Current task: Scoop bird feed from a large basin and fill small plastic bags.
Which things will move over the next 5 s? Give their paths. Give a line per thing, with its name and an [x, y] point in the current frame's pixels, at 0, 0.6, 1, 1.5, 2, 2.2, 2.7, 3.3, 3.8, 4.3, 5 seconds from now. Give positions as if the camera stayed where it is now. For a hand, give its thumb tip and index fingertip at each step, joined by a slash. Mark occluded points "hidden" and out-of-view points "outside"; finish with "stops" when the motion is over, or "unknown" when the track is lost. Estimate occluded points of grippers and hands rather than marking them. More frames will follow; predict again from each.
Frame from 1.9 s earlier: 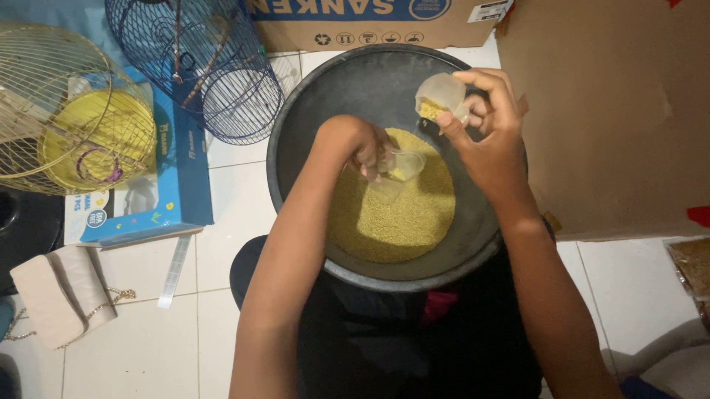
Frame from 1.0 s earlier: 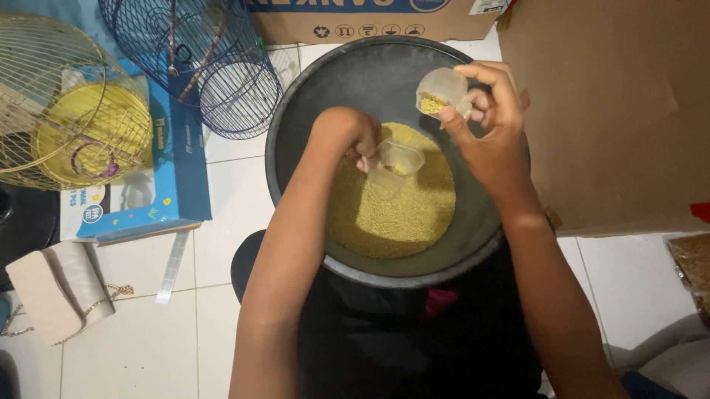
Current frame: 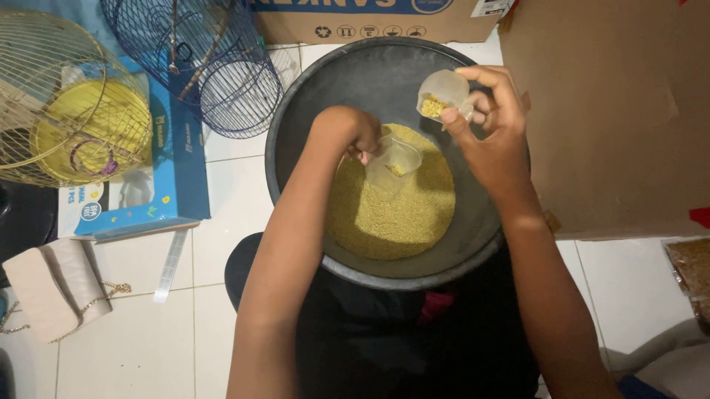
left hand: [370, 155]/[363, 166] [368, 161]/[363, 164] [372, 157]/[365, 167] [378, 157]/[366, 166] [384, 154]/[366, 166] stops

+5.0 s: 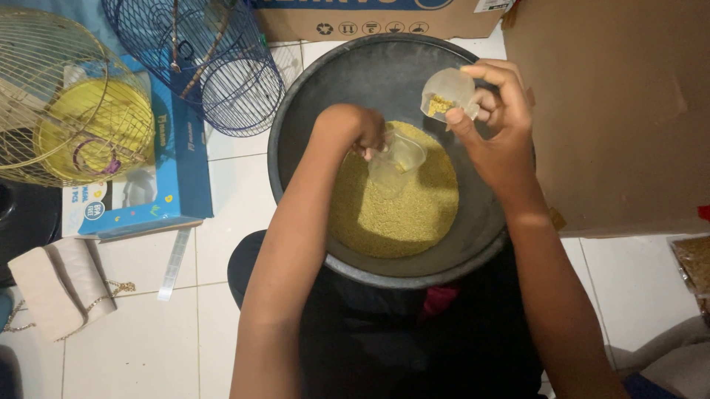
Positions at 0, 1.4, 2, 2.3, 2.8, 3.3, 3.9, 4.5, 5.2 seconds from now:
right hand: [451, 109]/[464, 73] [441, 109]/[446, 72] [441, 108]/[447, 76] [443, 105]/[452, 70] [439, 109]/[448, 75] [437, 108]/[442, 78] stops

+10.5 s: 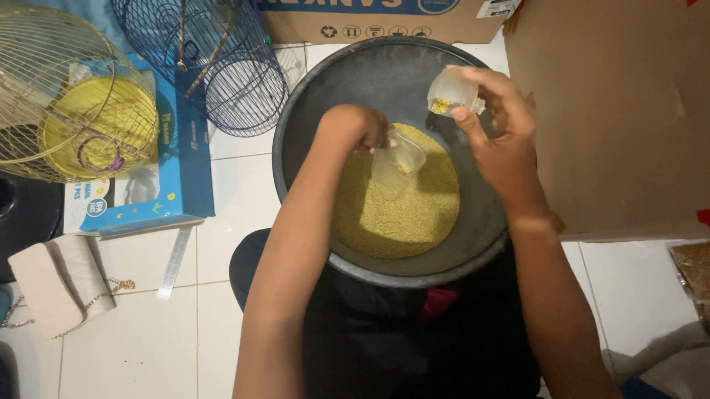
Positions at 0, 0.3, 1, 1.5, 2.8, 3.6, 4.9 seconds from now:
left hand: [380, 147]/[370, 157] [376, 149]/[371, 156] [382, 149]/[369, 156] [396, 149]/[371, 156] [380, 139]/[397, 129] [408, 141]/[396, 133] [382, 154]/[373, 155]
right hand: [452, 110]/[464, 74] [450, 111]/[453, 83] [448, 111]/[452, 87] [450, 112]/[453, 85] [451, 109]/[454, 84] [439, 113]/[444, 90] [439, 106]/[445, 87]

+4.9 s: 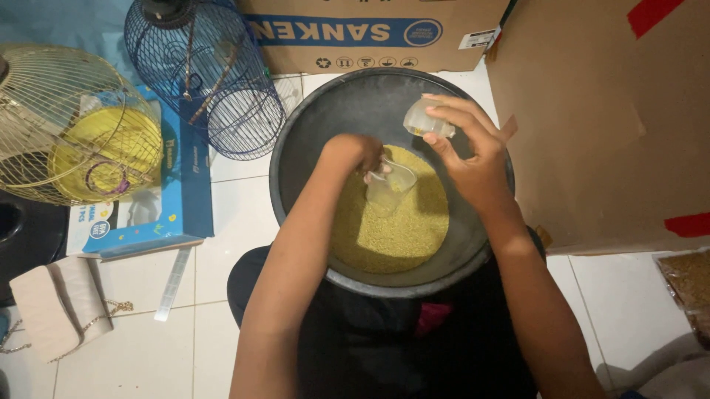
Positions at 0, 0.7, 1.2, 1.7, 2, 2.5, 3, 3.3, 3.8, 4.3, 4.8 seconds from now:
translucent plastic scoop cup: [427, 119] [426, 118] [423, 123] [381, 241] [428, 233] [416, 224] [416, 229] [416, 230] [415, 233] [416, 232] [388, 200]
small clear plastic bag: [389, 185] [388, 184] [387, 185] [388, 186] [387, 189] [379, 193] [378, 193] [378, 193] [376, 192] [378, 192] [372, 188]
left hand: [375, 174]/[367, 175] [381, 175]/[372, 174] [378, 176]/[369, 175] [372, 172]/[371, 170] [366, 175]/[363, 173] [366, 182]/[362, 176] [369, 184]/[361, 179] [366, 182]/[361, 181] [363, 182]/[359, 181] stops
right hand: [424, 128]/[428, 111] [418, 134]/[430, 107] [416, 141]/[412, 127] [377, 247]/[365, 238] [404, 229]/[396, 226] [402, 225]/[396, 220] [400, 232]/[396, 224] [400, 232]/[397, 223] [404, 238]/[404, 227] [402, 239]/[405, 227] [383, 209]/[373, 201]

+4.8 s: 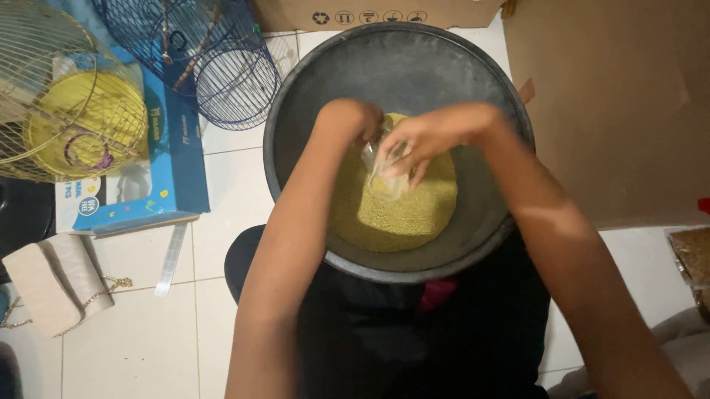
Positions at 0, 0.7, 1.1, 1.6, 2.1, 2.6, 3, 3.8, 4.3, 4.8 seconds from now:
translucent plastic scoop cup: [394, 168] [425, 72] [427, 72] [435, 69] [441, 63] [450, 61] [451, 63] [443, 68] [447, 64] [450, 61]
small clear plastic bag: [375, 155] [390, 156] [393, 163] [390, 160] [389, 158] [393, 155] [392, 154] [392, 158] [394, 160] [392, 154]
left hand: [366, 143]/[363, 139] [377, 149]/[368, 156] [382, 156]/[383, 156] [375, 153]/[367, 157] [375, 156]/[367, 166] [369, 154]/[381, 157] [374, 144]/[373, 145] [368, 140]/[377, 151] [374, 150]/[378, 153] [376, 146]/[368, 151]
right hand: [388, 178]/[377, 170] [424, 84]/[430, 44] [429, 86]/[435, 47] [435, 85]/[449, 39] [437, 82]/[454, 37] [452, 77]/[467, 33] [454, 80]/[468, 35] [442, 83]/[458, 39] [444, 80]/[465, 35] [451, 76]/[467, 32]

